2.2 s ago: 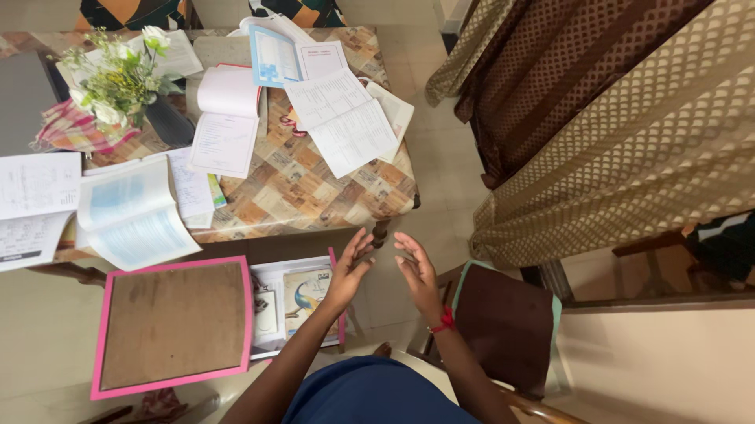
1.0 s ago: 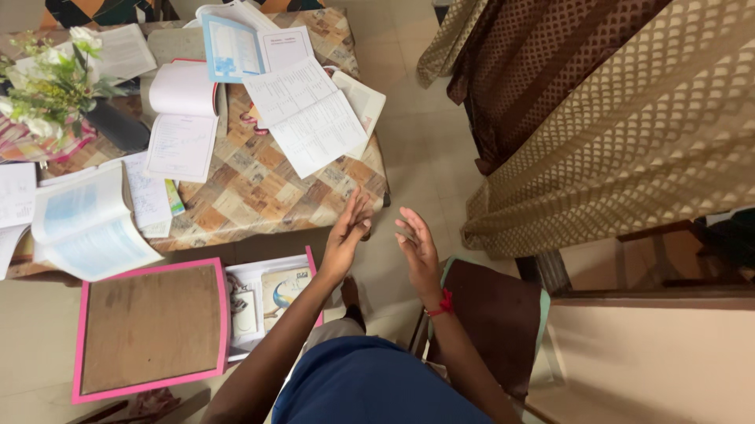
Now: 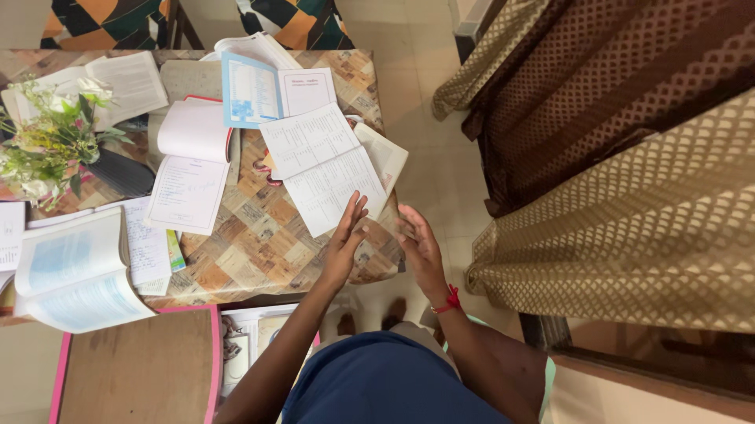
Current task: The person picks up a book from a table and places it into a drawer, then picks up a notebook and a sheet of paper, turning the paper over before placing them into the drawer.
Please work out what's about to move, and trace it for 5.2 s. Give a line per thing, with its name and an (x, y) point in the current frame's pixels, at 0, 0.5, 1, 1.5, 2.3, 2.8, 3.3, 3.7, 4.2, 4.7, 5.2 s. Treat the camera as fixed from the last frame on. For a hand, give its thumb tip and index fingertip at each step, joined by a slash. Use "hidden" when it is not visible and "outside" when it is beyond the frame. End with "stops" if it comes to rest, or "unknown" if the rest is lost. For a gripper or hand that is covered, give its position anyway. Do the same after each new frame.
left hand: (365, 231)/(356, 194) (373, 207)/(352, 171) (407, 171)/(376, 142) (427, 153)/(393, 128) (419, 114)/(388, 97) (417, 76)/(387, 59) (393, 83)/(355, 83) (394, 68)/(357, 81) (413, 81)/(385, 105) (416, 79)/(390, 101) (390, 115)/(373, 140)
right hand: (401, 236)/(405, 208) (410, 196)/(409, 168) (438, 154)/(429, 129) (451, 133)/(440, 109) (450, 93)/(439, 70) (432, 66)/(417, 62) (399, 54)/(384, 56) (394, 43)/(374, 45) (397, 45)/(376, 52) (412, 51)/(388, 59) (401, 70)/(374, 77)

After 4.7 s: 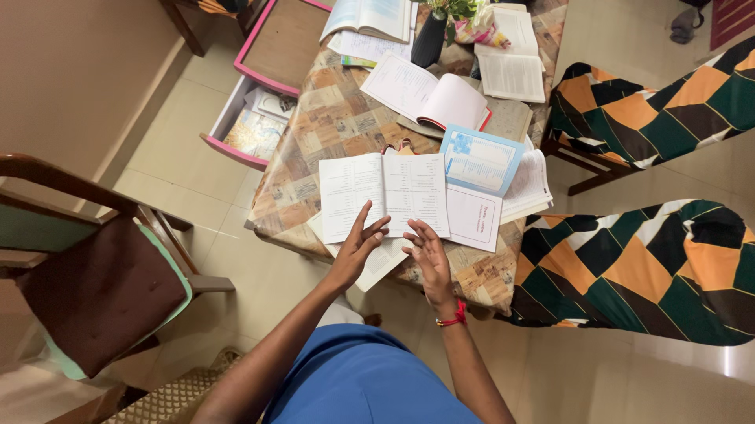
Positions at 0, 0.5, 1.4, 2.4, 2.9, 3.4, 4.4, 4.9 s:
white printed test booklet: (385, 198) (385, 198) (379, 199) (396, 204) (398, 203) (396, 203) (382, 180) (376, 183)
left hand: (379, 236)/(370, 202) (359, 202)/(351, 187) (324, 194)/(311, 194) (338, 197)/(338, 199) (368, 206)/(359, 200) (373, 215)/(366, 198) (352, 182)/(353, 176) (339, 181)/(345, 180)
right hand: (416, 249)/(418, 221) (396, 224)/(402, 195) (355, 226)/(357, 194) (398, 219)/(395, 216) (428, 221)/(428, 224) (421, 223)/(427, 224) (407, 184)/(403, 181) (392, 181)/(390, 175)

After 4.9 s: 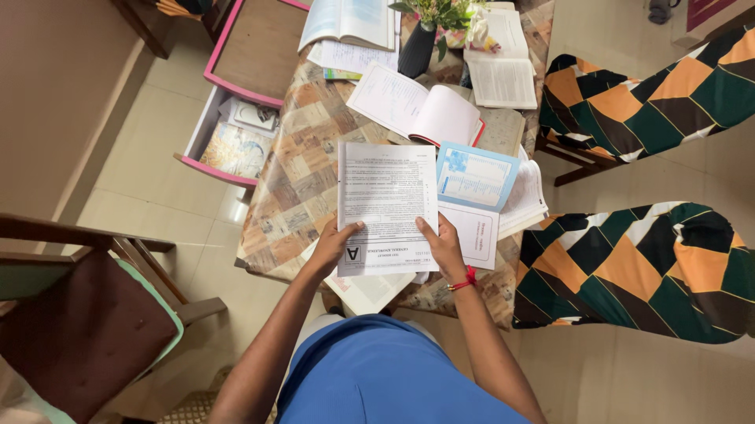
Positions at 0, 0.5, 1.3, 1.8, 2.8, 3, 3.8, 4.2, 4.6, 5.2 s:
white printed test booklet: (388, 208) (374, 216) (383, 235) (399, 248) (326, 284) (301, 288) (213, 312) (188, 288) (173, 237) (179, 192)
left hand: (361, 224)/(365, 219) (341, 227)/(350, 228) (352, 252)/(360, 248) (374, 273)/(380, 266) (306, 314)/(313, 302) (278, 318)/(286, 306) (191, 344)/(203, 330) (163, 318)/(181, 305) (131, 264)/(167, 254) (137, 213)/(167, 213)
right hand: (417, 220)/(412, 212) (401, 230)/(399, 221) (413, 237)/(409, 225) (429, 242)/(421, 232) (353, 274)/(346, 260) (327, 277)/(321, 265) (240, 298)/(241, 289) (216, 269)/(215, 263) (198, 219)/(199, 215) (210, 175)/(210, 173)

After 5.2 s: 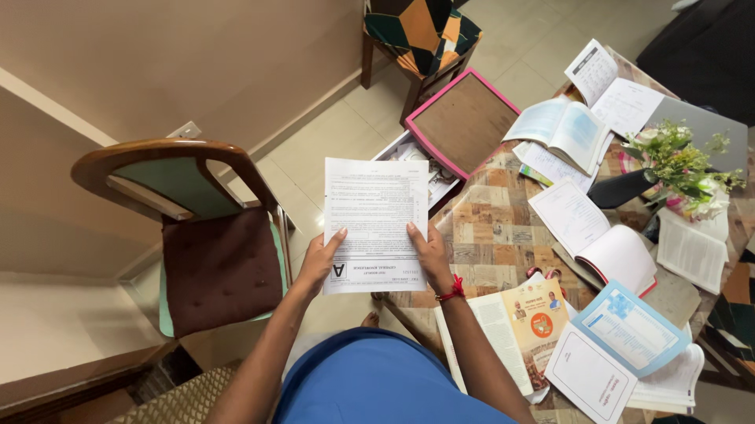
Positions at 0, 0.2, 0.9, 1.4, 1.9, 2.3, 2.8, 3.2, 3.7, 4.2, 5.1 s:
white printed test booklet: (376, 226) (379, 219) (401, 189) (417, 136) (413, 107) (398, 87) (416, 52) (444, 42) (446, 30) (452, 35) outside
left hand: (343, 229)/(354, 236) (351, 227)/(357, 229) (374, 191)/(377, 196) (388, 130)/(391, 136) (392, 92)/(393, 83) (375, 72)/(374, 65) (383, 28)/(385, 37) (418, 18)/(416, 29) (440, 31)/(439, 35) (461, 13)/(464, 12) outside
right hand: (410, 225)/(403, 220) (413, 220)/(406, 214) (437, 198)/(432, 194) (442, 156)/(442, 154) (443, 134)/(444, 132) (428, 111)/(429, 107) (440, 77)/(444, 79) (469, 61)/(495, 58) (463, 22)/outside (473, 32)/(475, 25) (484, 15)/(484, 17)

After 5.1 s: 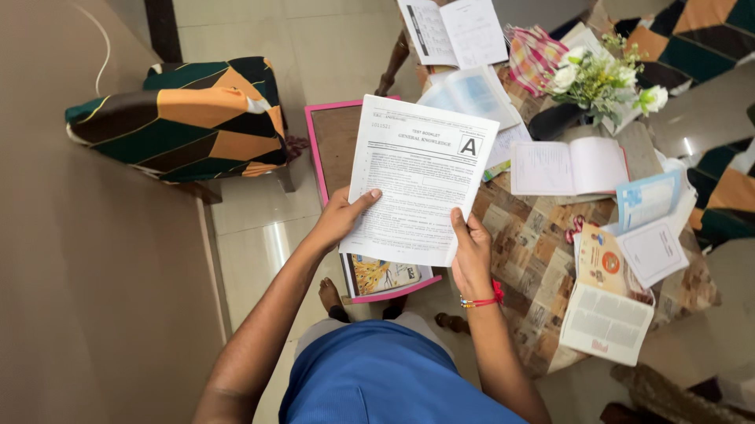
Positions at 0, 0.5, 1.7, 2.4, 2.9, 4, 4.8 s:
white printed test booklet: (416, 181) (435, 199) (473, 260) (452, 248) (433, 227) (435, 208) (490, 214)
left hand: (377, 191)/(384, 194) (395, 203)/(402, 209) (436, 263)/(436, 260) (415, 249)/(418, 247) (394, 218)/(400, 221) (400, 195)/(405, 198) (461, 200)/(460, 205)
right hand: (458, 211)/(447, 202) (476, 232)/(471, 217) (494, 290)/(486, 274) (476, 279)/(467, 267) (451, 263)/(446, 252) (451, 247)/(447, 239) (511, 253)/(507, 244)

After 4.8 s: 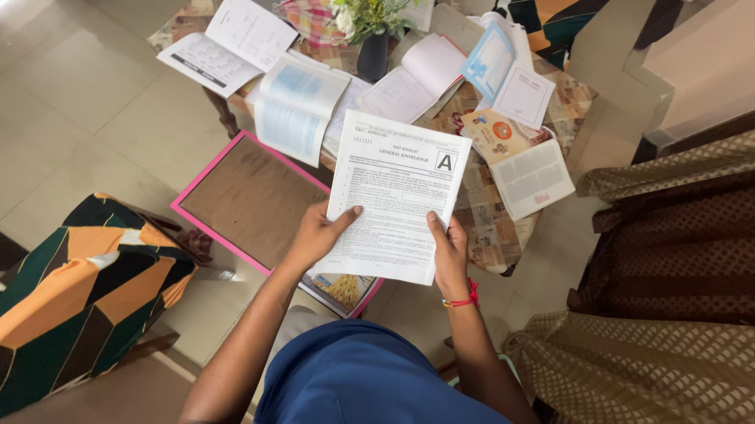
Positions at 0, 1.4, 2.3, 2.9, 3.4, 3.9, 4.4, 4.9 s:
white printed test booklet: (390, 198) (356, 148) (369, 208) (366, 226) (371, 233) (373, 225) (354, 219) (354, 219)
left hand: (357, 210)/(362, 209) (336, 171)/(341, 178) (348, 219)/(341, 220) (347, 232)/(343, 233) (351, 240)/(352, 235) (352, 245)/(349, 229) (362, 231)/(365, 217) (368, 224)/(372, 202)
right hand: (433, 216)/(424, 208) (391, 201)/(390, 197) (385, 237)/(385, 237) (379, 250)/(378, 252) (381, 255)/(384, 252) (380, 252)/(391, 243) (380, 250)/(390, 239) (397, 239)/(408, 225)

